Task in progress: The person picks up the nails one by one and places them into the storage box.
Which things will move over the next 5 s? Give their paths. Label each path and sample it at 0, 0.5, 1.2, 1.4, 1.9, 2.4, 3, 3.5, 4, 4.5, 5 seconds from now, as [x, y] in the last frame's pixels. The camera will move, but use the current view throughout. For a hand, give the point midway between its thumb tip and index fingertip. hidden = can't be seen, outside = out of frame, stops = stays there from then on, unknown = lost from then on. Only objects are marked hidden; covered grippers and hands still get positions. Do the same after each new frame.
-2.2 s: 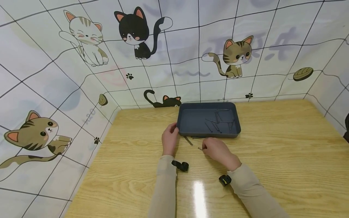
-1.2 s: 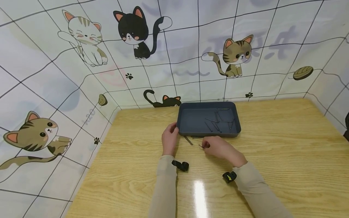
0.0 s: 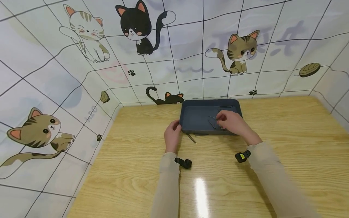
thin dark nail: [218, 124] [218, 114] [217, 115] [216, 115] [215, 114] hidden hidden hidden hidden hidden hidden
right hand: [219, 121] [217, 106] [218, 107] [217, 108] [216, 108] [216, 109] [216, 108] [216, 107] [220, 107] [218, 113] [216, 117]

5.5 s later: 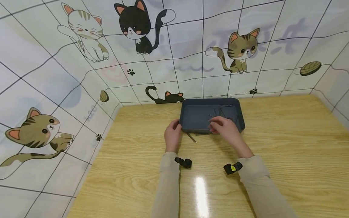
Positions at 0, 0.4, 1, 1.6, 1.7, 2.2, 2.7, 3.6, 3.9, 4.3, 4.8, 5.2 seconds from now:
thin dark nail: [201, 134] [201, 134] [201, 134] [201, 140] [203, 141] [205, 145] [205, 146] [206, 143] [206, 142] [207, 138] [212, 126] [215, 115]
right hand: [213, 122] [210, 127] [203, 135] [205, 138] [206, 139] [208, 144] [209, 146] [209, 145] [209, 143] [209, 138] [212, 123] [215, 110]

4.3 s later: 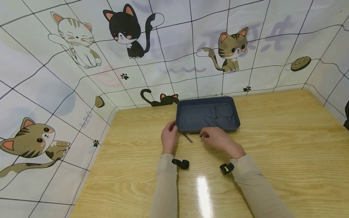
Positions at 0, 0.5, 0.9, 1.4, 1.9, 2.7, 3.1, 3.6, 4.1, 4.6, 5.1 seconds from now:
thin dark nail: [202, 137] [206, 126] [209, 115] [210, 112] [210, 112] hidden hidden hidden hidden hidden hidden
right hand: [204, 138] [206, 123] [208, 109] [210, 104] [210, 106] [209, 108] [209, 109] [208, 109] [209, 107] [208, 106] [208, 110]

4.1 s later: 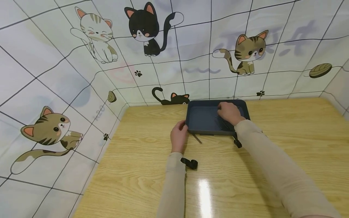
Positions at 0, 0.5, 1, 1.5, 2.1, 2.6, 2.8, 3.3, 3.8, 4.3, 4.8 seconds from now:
thin dark nail: [208, 135] [208, 135] [208, 135] [208, 135] [208, 135] [209, 136] [209, 136] [209, 137] [211, 147] stops
right hand: [221, 109] [220, 108] [221, 112] [217, 120] [210, 132] [207, 139] [206, 140] [209, 140] [213, 145] [216, 149] [215, 147]

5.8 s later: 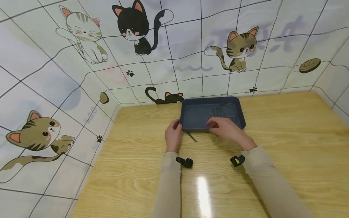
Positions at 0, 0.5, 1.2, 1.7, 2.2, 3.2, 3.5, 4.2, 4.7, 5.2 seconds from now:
thin dark nail: [210, 130] [213, 116] [214, 112] [212, 115] hidden hidden hidden hidden hidden hidden
right hand: [210, 127] [214, 113] [213, 104] [212, 108] [214, 111] [218, 111] [217, 110] [215, 113] [214, 119] [213, 123]

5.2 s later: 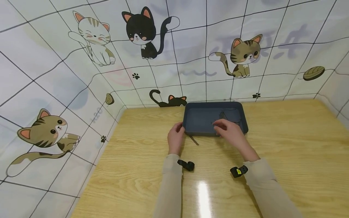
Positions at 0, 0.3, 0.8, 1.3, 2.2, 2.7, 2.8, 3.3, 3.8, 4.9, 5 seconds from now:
thin dark nail: [195, 140] [195, 140] [195, 140] [195, 140] [195, 140] [198, 141] [199, 142] [202, 146] stops
right hand: [216, 126] [213, 130] [207, 138] [204, 144] [200, 150] [207, 154] [208, 155] [211, 151] [208, 146] [206, 145] [205, 144]

